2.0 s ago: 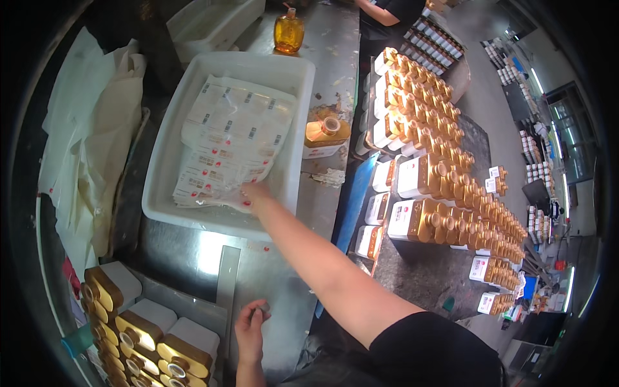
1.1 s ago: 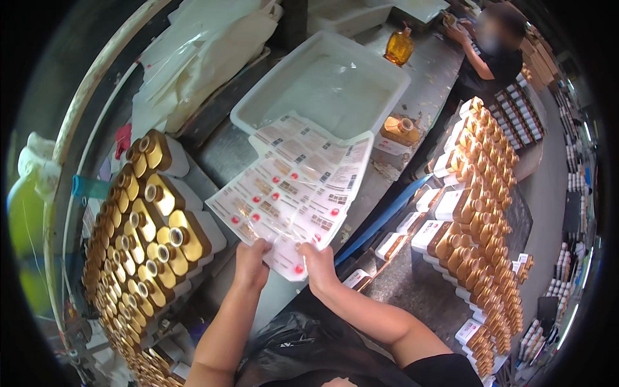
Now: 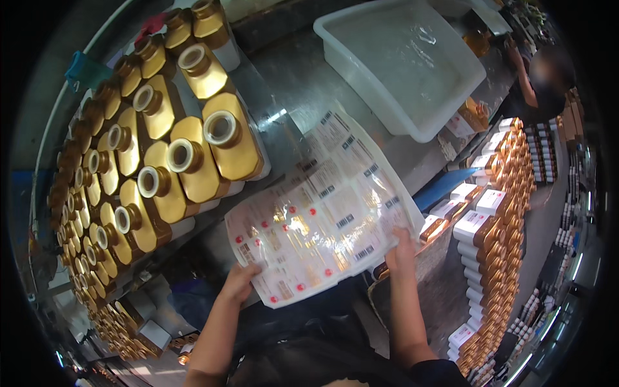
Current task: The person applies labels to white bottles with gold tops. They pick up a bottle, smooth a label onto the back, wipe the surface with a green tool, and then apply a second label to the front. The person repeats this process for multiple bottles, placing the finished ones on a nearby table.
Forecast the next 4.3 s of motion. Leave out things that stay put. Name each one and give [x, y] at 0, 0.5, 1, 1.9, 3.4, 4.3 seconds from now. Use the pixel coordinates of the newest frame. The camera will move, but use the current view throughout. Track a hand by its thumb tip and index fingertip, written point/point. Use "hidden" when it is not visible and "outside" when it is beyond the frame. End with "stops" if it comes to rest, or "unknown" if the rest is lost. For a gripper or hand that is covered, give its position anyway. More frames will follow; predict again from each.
sheet of decal labels: [324, 215] [312, 207] [302, 227] stops
white bottle with gold top: hidden hidden hidden [162, 386] [183, 296] [174, 310]
green plastic scraper: [430, 341] [430, 341] [425, 341] [416, 340] hidden [345, 189]
left hand: [260, 268]/[262, 254] [219, 268]/[216, 250] [206, 299]/[211, 288] [156, 347]/[153, 366] [222, 290]/[222, 289] [189, 314]/[188, 308]
right hand: [391, 230]/[397, 210] [367, 241]/[387, 215] [442, 330]/[458, 328] [427, 310]/[437, 294] [323, 266]/[326, 268] [328, 162]/[330, 151]

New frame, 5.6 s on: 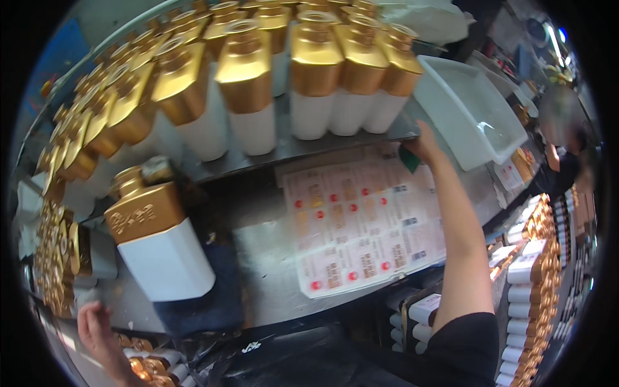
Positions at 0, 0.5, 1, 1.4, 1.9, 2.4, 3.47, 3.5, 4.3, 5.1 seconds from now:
white bottle with gold top: [160, 242] [165, 238] [130, 262] [141, 249] [154, 239] stops
green plastic scraper: [409, 158] [461, 190] [218, 373] [226, 301] [224, 302] [234, 305] [231, 299] [231, 299] [297, 199] [158, 317]
text label with barcode: hidden hidden [191, 272] [187, 262] [190, 261] [190, 258] stops
left hand: [88, 310]/[93, 302] [185, 311]/[205, 309] [137, 298]/[137, 272] [158, 277]/[128, 220] [148, 247]/[118, 201] [149, 259]/[118, 203] [145, 252]/[120, 204] [145, 252]/[120, 204] [168, 291]/[132, 220] [126, 272]/[132, 235]
right hand: [404, 136]/[405, 127] [461, 148]/[465, 149] [158, 279]/[165, 278] [189, 230]/[201, 202] [182, 250]/[214, 192] [191, 255]/[213, 190] [184, 241]/[213, 193] [184, 241]/[213, 193] [295, 151]/[285, 160] [181, 305]/[164, 306]

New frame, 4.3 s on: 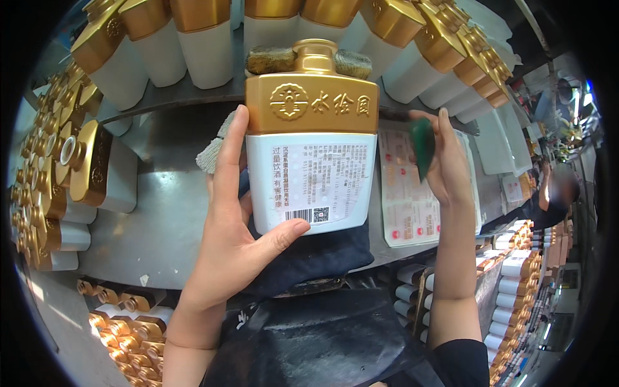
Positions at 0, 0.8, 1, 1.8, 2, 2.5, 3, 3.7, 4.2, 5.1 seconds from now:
white bottle with gold top: [311, 145] [313, 147] [313, 147] [313, 147] [313, 147] [313, 147] [314, 148] [351, 179] [322, 162] [315, 147]
green plastic scraper: [422, 147] [280, 265] [310, 161] [405, 77] [363, 250] [236, 196] [430, 108] [400, 200] [384, 221] [406, 164]
left hand: [314, 222]/[240, 118] [227, 193]/[225, 141] [217, 190]/[220, 146] [284, 242]/[323, 223] [273, 270]/[311, 260] [185, 237]/[190, 211] [280, 221]/[251, 155] [308, 232]/[310, 157] [272, 232]/[216, 168] [183, 191]/[182, 162]
right hand: [441, 110]/[413, 112] [332, 240]/[316, 243] [347, 193]/[338, 182] [402, 114]/[407, 81] [388, 252]/[372, 258] [291, 208]/[261, 203] [455, 94]/[437, 73] [394, 146]/[376, 153] [351, 170]/[366, 88] [389, 136]/[391, 131]

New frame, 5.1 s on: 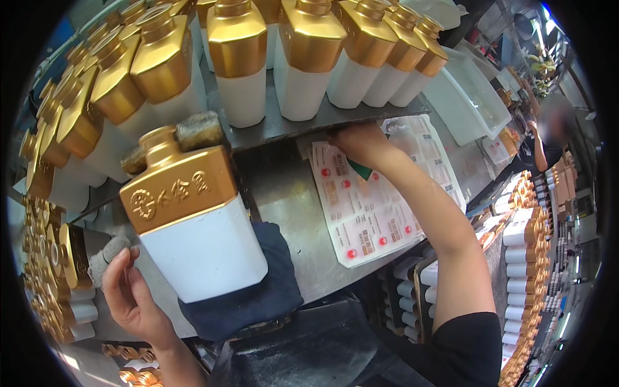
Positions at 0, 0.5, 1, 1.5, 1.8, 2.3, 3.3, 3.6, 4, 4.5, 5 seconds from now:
green plastic scraper: [361, 168] [364, 169] [273, 315] [280, 285] [290, 287] [293, 290] [290, 292] [291, 289] [293, 289] [297, 288] [336, 194]
left hand: [131, 271]/[122, 250] [193, 258]/[184, 212] [198, 290]/[139, 220] [178, 233]/[125, 182] [179, 233]/[125, 179] [178, 254]/[126, 187] [194, 277]/[139, 198] [187, 271]/[134, 198] [190, 272]/[138, 197] [167, 274]/[131, 201] [187, 277]/[141, 205]
right hand: [334, 145]/[336, 138] [348, 145]/[346, 138] [215, 245]/[218, 237] [228, 234]/[259, 159] [230, 233]/[251, 162] [236, 247]/[249, 171] [236, 254]/[249, 174] [236, 250]/[249, 173] [238, 249]/[255, 175] [238, 246]/[253, 176] [334, 167]/[317, 139]

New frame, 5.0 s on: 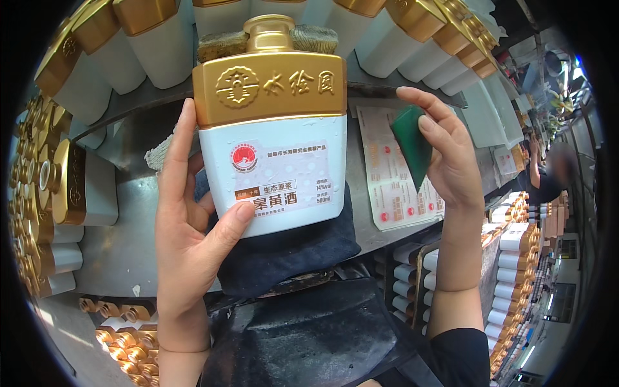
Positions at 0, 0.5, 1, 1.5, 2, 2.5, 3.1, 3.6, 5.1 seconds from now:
green plastic scraper: [412, 145] [424, 149] [239, 196] [326, 99] [388, 131] [405, 141] [383, 140] [428, 207] [367, 125]
left hand: [255, 201]/[197, 108] [271, 203]/[198, 113] [187, 195]/[180, 127] [139, 186]/[162, 138] [132, 188]/[141, 139] [125, 171]/[128, 137] [138, 171]/[145, 135] [190, 127]/[216, 87] [233, 58]/[218, 54]
right hand: [421, 119]/[401, 93] [434, 127]/[414, 97] [274, 226]/[245, 238] [339, 183]/[326, 174] [337, 296]/[316, 288] [384, 117]/[382, 108] [361, 113]/[357, 106] [387, 141]/[378, 137] [301, 49]/[317, 62]

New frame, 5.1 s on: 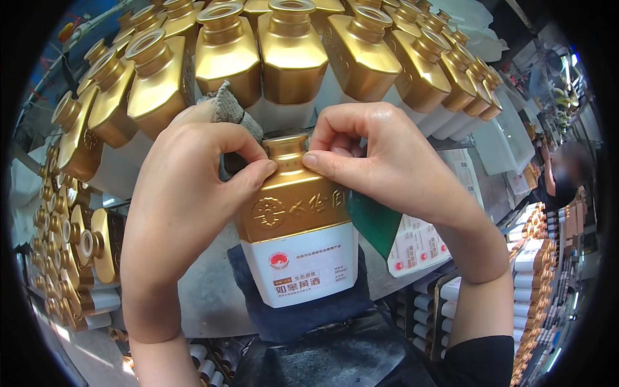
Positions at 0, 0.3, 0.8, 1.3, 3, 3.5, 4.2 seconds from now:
white bottle with gold top: [298, 230] [298, 230] [298, 230] [298, 230] [495, 375] hidden hidden
white bottle with gold top: [106, 246] [106, 246] [106, 246] [106, 246] [106, 246] [106, 246] [132, 253]
green plastic scraper: [374, 223] [397, 214] [422, 233] [434, 235] [497, 385] [509, 297] [485, 218]
left hand: [259, 167]/[245, 161] [226, 161]/[237, 130] [308, 185]/[291, 158] [255, 174]/[253, 159] [463, 220]/[455, 198] [364, 314]/[386, 293] [115, 271]/[116, 255]
right hand: [318, 158]/[332, 160] [347, 144]/[346, 133] [394, 165]/[384, 151] [409, 168]/[398, 158] [514, 372]/[508, 378] [524, 260]/[504, 258] [497, 190]/[484, 191]

